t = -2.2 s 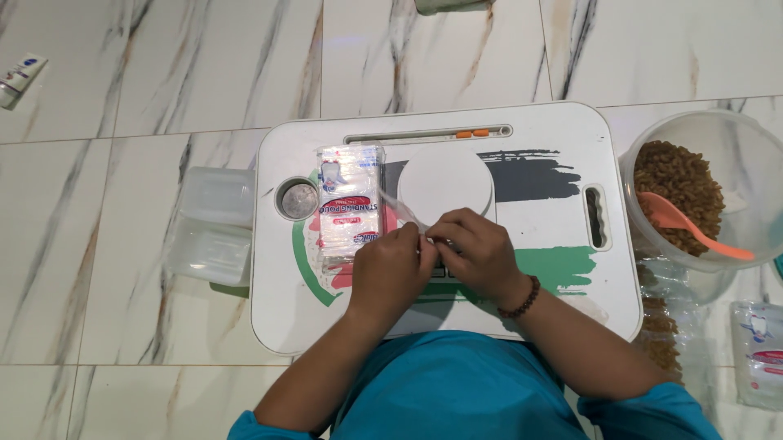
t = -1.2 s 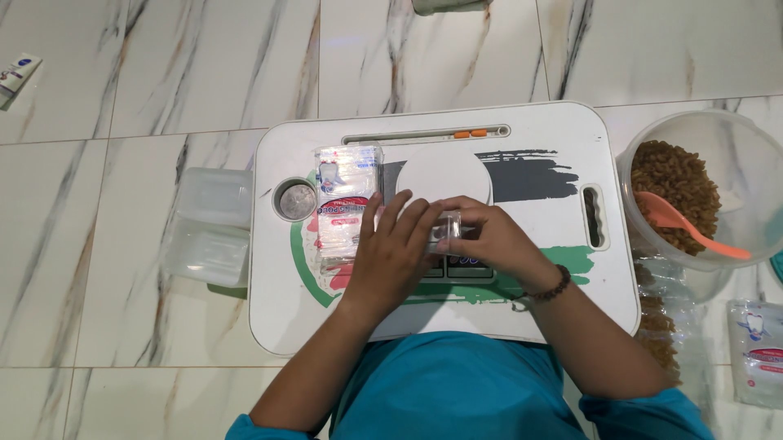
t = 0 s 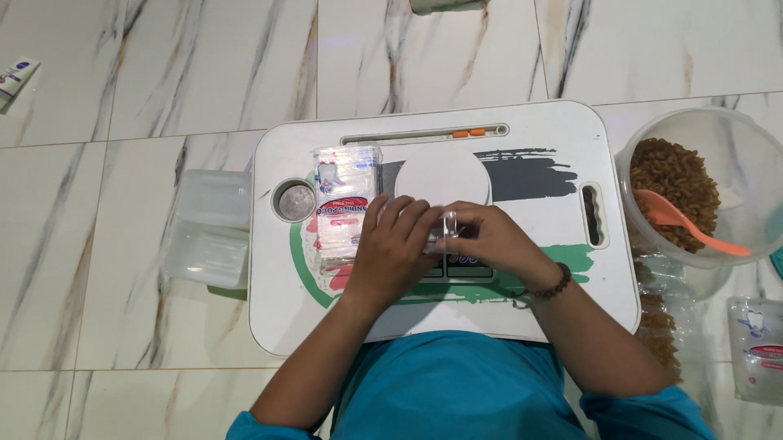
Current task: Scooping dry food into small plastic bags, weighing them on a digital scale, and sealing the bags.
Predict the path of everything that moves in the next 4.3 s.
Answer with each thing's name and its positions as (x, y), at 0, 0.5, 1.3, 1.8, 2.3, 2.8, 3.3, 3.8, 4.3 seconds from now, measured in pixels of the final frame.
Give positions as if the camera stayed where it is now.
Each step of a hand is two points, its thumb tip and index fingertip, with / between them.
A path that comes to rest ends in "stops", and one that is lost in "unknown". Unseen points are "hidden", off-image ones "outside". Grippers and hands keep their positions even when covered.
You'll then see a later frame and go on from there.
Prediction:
small clear plastic bag: (440, 227) (446, 230) (379, 218) (384, 209) (389, 211) (382, 215) (412, 237) (409, 241) (404, 238)
orange plastic scoop: (673, 218) (673, 218) (664, 207) (665, 194) (670, 182) (703, 158) (511, 162) (426, 171) (402, 174)
left hand: (442, 248)/(443, 207) (452, 243)/(452, 192) (338, 173)/(405, 148) (346, 176)/(411, 150) (348, 173)/(414, 151) (355, 177)/(411, 146) (389, 201)/(454, 188) (376, 189)/(446, 188) (364, 187)/(436, 178)
right hand: (437, 248)/(433, 226) (448, 235)/(445, 228) (678, 221)/(683, 224) (684, 208)/(676, 214) (697, 199)/(682, 198) (744, 182)/(738, 174) (565, 163)/(548, 157) (483, 160)/(475, 155) (464, 166)/(440, 149)

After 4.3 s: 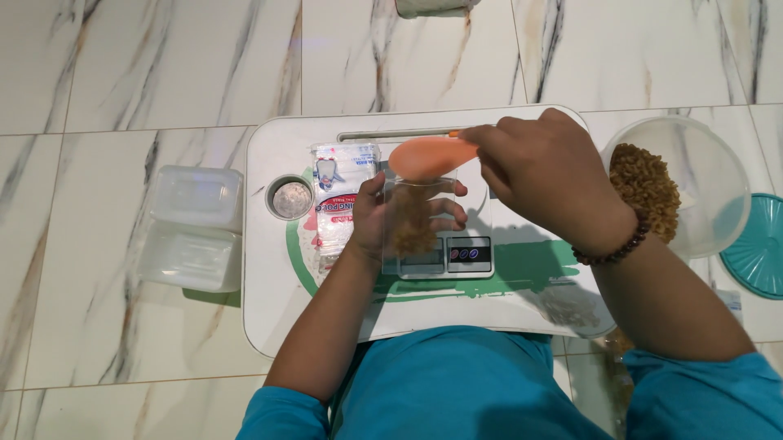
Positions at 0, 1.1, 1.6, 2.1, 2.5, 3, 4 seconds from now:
orange plastic scoop: (443, 155) (624, 187) (617, 188) (629, 176) (670, 149) (589, 135) (445, 148)
left hand: (378, 173)/(449, 166) (377, 174)/(440, 157) (378, 174)/(443, 158) (376, 174)/(440, 158) (389, 176)/(449, 157) (398, 176)/(456, 159) (386, 169)/(452, 169)
right hand: (491, 152)/(465, 135) (635, 198)/(632, 200) (626, 197)/(624, 205) (642, 193)/(638, 198) (695, 171)/(690, 171) (629, 151)/(614, 140) (490, 145)/(485, 138)

